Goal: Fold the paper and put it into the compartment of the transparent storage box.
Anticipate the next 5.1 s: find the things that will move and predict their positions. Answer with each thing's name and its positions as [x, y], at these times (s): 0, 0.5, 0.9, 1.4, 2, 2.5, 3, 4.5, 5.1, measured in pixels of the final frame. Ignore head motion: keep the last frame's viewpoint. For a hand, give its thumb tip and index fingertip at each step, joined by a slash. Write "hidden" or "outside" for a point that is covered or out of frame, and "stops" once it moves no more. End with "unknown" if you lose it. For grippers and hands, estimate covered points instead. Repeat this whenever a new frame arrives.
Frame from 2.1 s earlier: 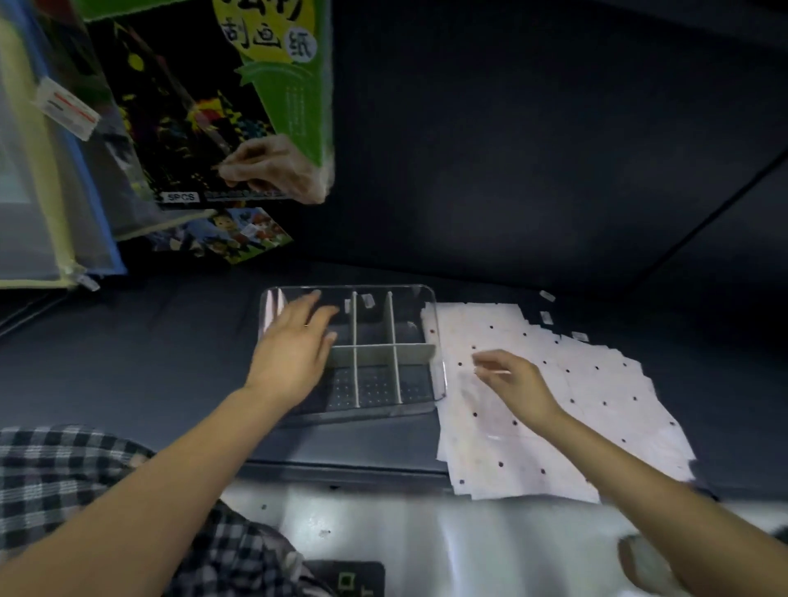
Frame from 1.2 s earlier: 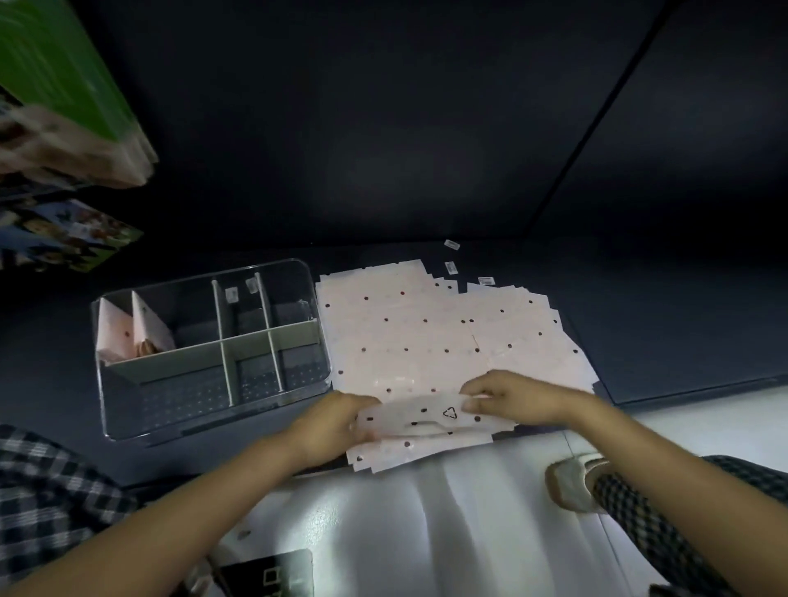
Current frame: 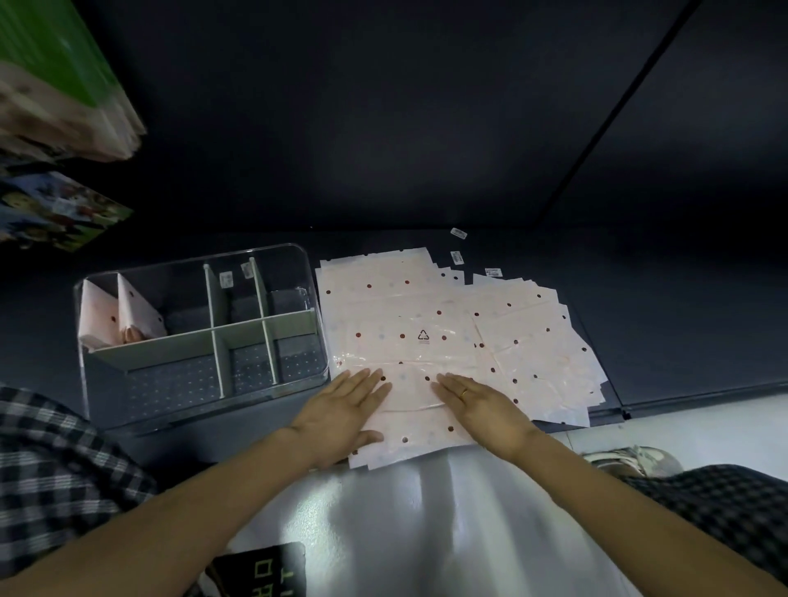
pink polka-dot bag: [404, 363] [419, 371] [408, 377] [411, 377] [426, 397] [396, 377] [390, 398] [379, 397] [365, 376]
left hand: [384, 427]/[391, 374] [380, 390]/[401, 354] [404, 430]/[408, 378] [394, 425]/[404, 374] [409, 437]/[413, 392] [382, 415]/[377, 415] [372, 411]/[361, 400] [367, 461]/[380, 421] [339, 373]/[341, 377]
right hand: [467, 413]/[436, 376] [446, 360]/[451, 367] [400, 387]/[398, 353] [441, 400]/[458, 359] [462, 424]/[453, 419] [408, 371]/[416, 336] [395, 434]/[383, 400] [396, 413]/[392, 392] [388, 347]/[380, 355]

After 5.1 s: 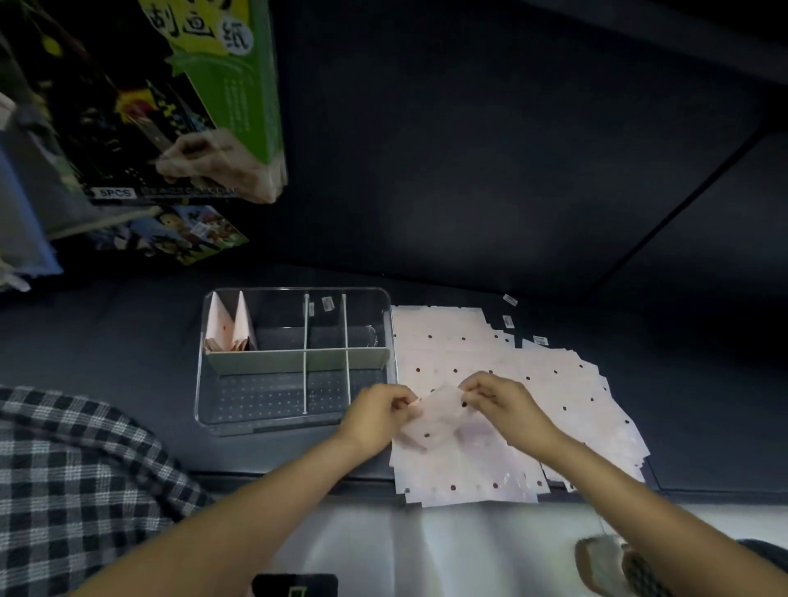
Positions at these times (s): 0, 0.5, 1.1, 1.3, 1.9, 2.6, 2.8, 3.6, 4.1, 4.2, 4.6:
pink polka-dot bag: [436, 416] [326, 345] [253, 321] [237, 313] [235, 299] [244, 324] stops
pink polka-dot bag: hidden hidden hidden hidden [454, 415] [458, 436] [469, 434] [459, 410] [462, 415] stops
left hand: [417, 409]/[416, 413] [292, 340]/[290, 336] [228, 332]/[236, 324] [230, 323]/[236, 319] [277, 338]/[277, 330] [405, 515]/[431, 459] [420, 487]/[432, 471] [439, 485]/[451, 444] [430, 505]/[440, 445] [417, 500]/[427, 440] [412, 482]/[414, 429]
right hand: [464, 393]/[459, 398] [339, 312]/[347, 327] [251, 299]/[257, 308] [228, 295]/[232, 322] [435, 400]/[429, 385] [500, 491]/[496, 491] [506, 482]/[510, 490] [496, 397]/[494, 380] [473, 502]/[481, 472] [499, 504]/[504, 473] [498, 485]/[501, 459]

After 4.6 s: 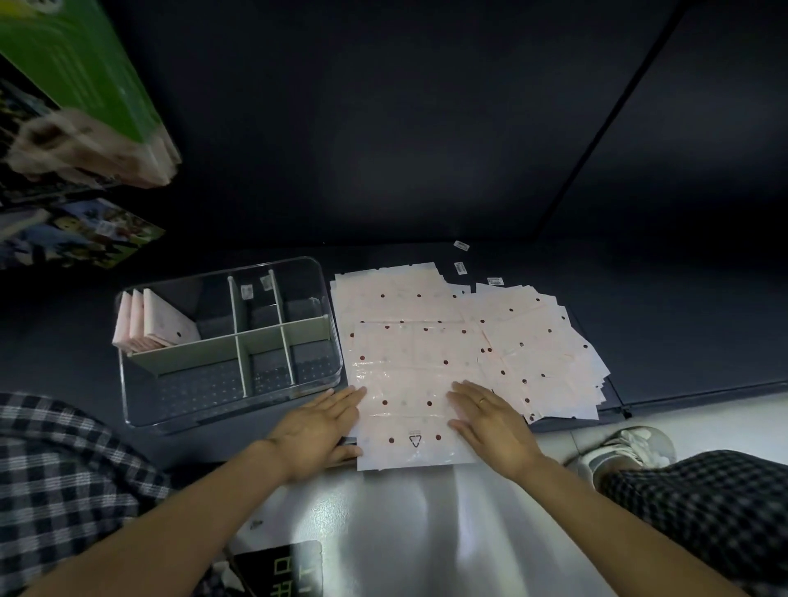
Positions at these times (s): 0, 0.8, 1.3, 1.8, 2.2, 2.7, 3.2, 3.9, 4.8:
pink polka-dot bag: [412, 373] [427, 377] [415, 377] [428, 381] [431, 385] [419, 393] [405, 385] stops
left hand: [366, 444]/[366, 392] [397, 376]/[404, 337] [421, 419]/[413, 363] [418, 432]/[428, 388] [418, 423]/[417, 389] [395, 409]/[398, 416] [397, 404]/[383, 368] [399, 444]/[416, 404] [399, 424]/[397, 386]
right hand: [457, 430]/[458, 406] [459, 367]/[460, 378] [409, 384]/[405, 354] [459, 406]/[464, 367] [490, 413]/[476, 405] [416, 407]/[417, 367] [419, 384]/[438, 398] [414, 382]/[407, 371] [439, 423]/[426, 406]

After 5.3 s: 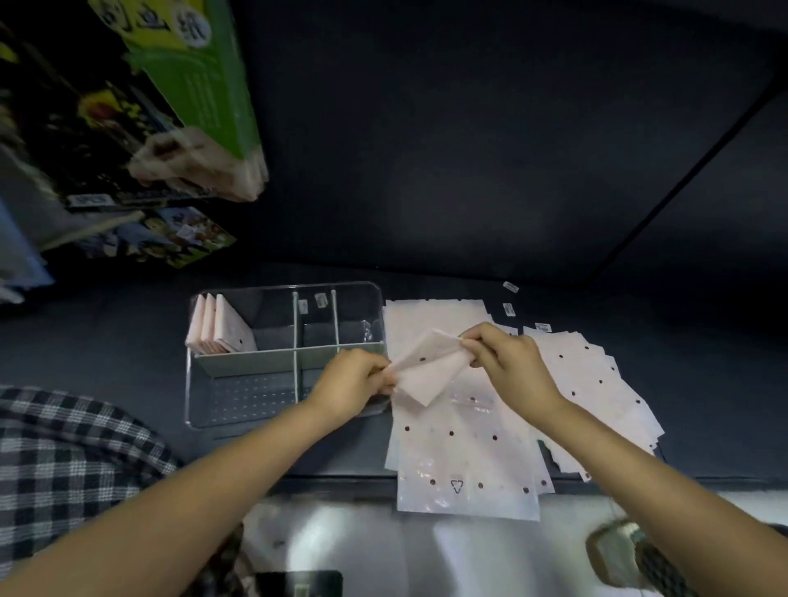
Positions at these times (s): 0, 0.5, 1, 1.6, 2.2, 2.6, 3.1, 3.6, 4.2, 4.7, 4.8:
pink polka-dot bag: [428, 366] [252, 298] [216, 309] [225, 320] [279, 324] stops
pink polka-dot bag: hidden hidden hidden [455, 431] [455, 431] [462, 429] [471, 382] [454, 388] stops
left hand: [391, 377]/[390, 391] [239, 341]/[234, 321] [215, 327]/[218, 325] [230, 327]/[235, 310] [398, 492]/[421, 444] [426, 482]/[443, 461] [433, 401]/[450, 371] [434, 458]/[445, 407] [407, 466]/[409, 416] [421, 451]/[422, 411] [428, 448]/[433, 402]
right hand: [468, 341]/[462, 347] [284, 280]/[296, 283] [235, 312]/[244, 320] [289, 334]/[280, 326] [490, 527]/[481, 455] [508, 463]/[518, 485] [489, 356]/[500, 368] [457, 447]/[459, 413] [513, 447]/[518, 441] [500, 428]/[486, 403] [503, 414]/[488, 401]

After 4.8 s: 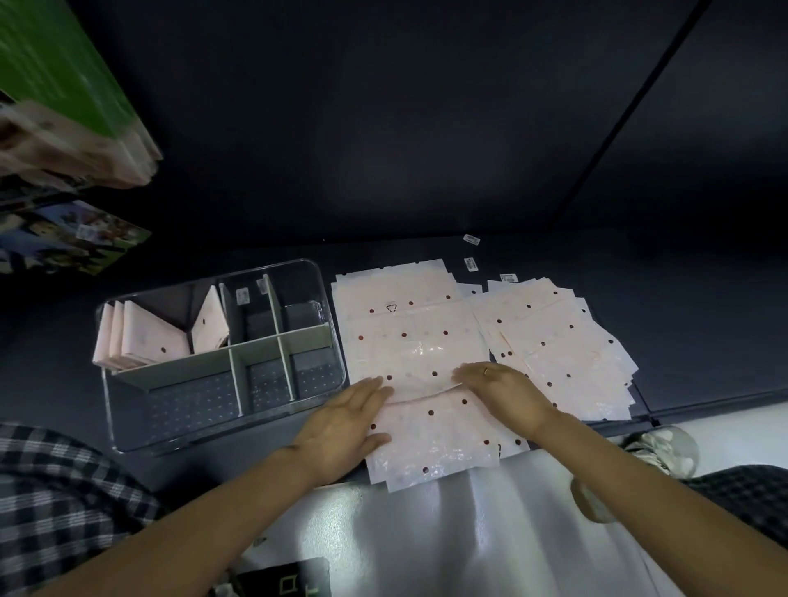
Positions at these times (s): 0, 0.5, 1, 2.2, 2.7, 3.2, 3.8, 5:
pink polka-dot bag: [416, 361] [441, 373] [422, 373] [438, 391] [417, 391] [421, 396] [413, 396] [417, 391]
left hand: [390, 428]/[391, 378] [396, 400]/[407, 357] [411, 434]/[419, 381] [433, 437]/[432, 402] [409, 419]/[408, 432] [422, 421]/[421, 383] [410, 469]/[425, 411] [342, 374]/[353, 363]
right hand: [468, 379]/[453, 366] [465, 355]/[463, 366] [443, 353]/[440, 333] [474, 431]/[471, 421] [437, 408]/[446, 397] [427, 391]/[453, 394] [426, 354]/[420, 354] [466, 461]/[424, 418]

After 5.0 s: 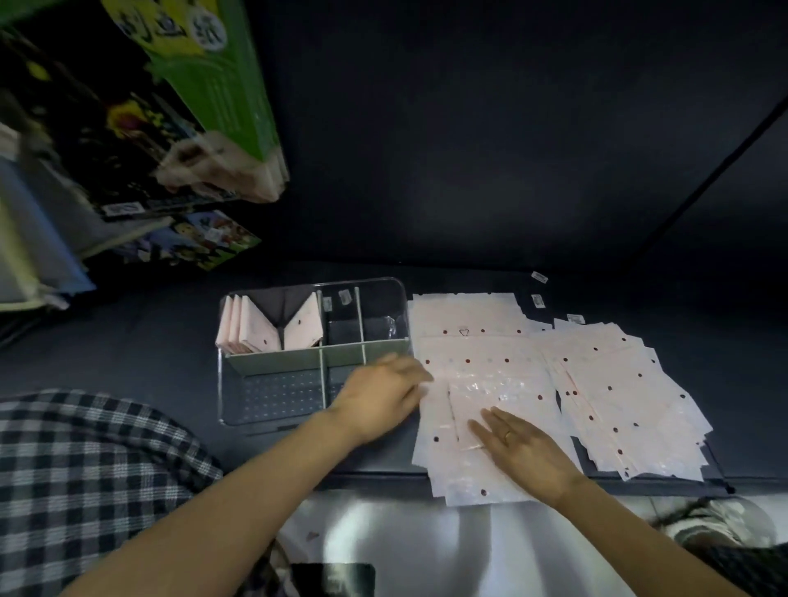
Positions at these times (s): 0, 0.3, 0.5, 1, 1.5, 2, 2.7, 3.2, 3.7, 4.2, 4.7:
pink polka-dot bag: [304, 324] [306, 316] [302, 317] [259, 320] [259, 317] [253, 316] stops
pink polka-dot bag: [478, 416] [481, 400] [463, 374] [283, 300] [320, 313] [274, 312] [271, 315] [280, 327] stops
pink polka-dot bag: hidden hidden hidden hidden hidden hidden [484, 413] [484, 413] [481, 427] [488, 436] [500, 419]
left hand: [424, 386]/[432, 378] [337, 345]/[336, 319] [319, 350]/[314, 324] [268, 351]/[257, 328] [266, 352]/[250, 322] [262, 363]/[262, 349] [296, 357]/[297, 338] [431, 490]/[442, 446] [445, 509]/[466, 449] [459, 493]/[463, 479] [459, 392]/[460, 373]
right hand: [524, 492]/[485, 443] [534, 472]/[495, 426] [501, 391]/[477, 361] [305, 281]/[297, 302] [335, 306]/[319, 306] [261, 306]/[257, 332] [422, 360]/[414, 349] [523, 499]/[511, 448] [530, 518]/[516, 474] [539, 466]/[545, 474] [532, 395]/[546, 402]

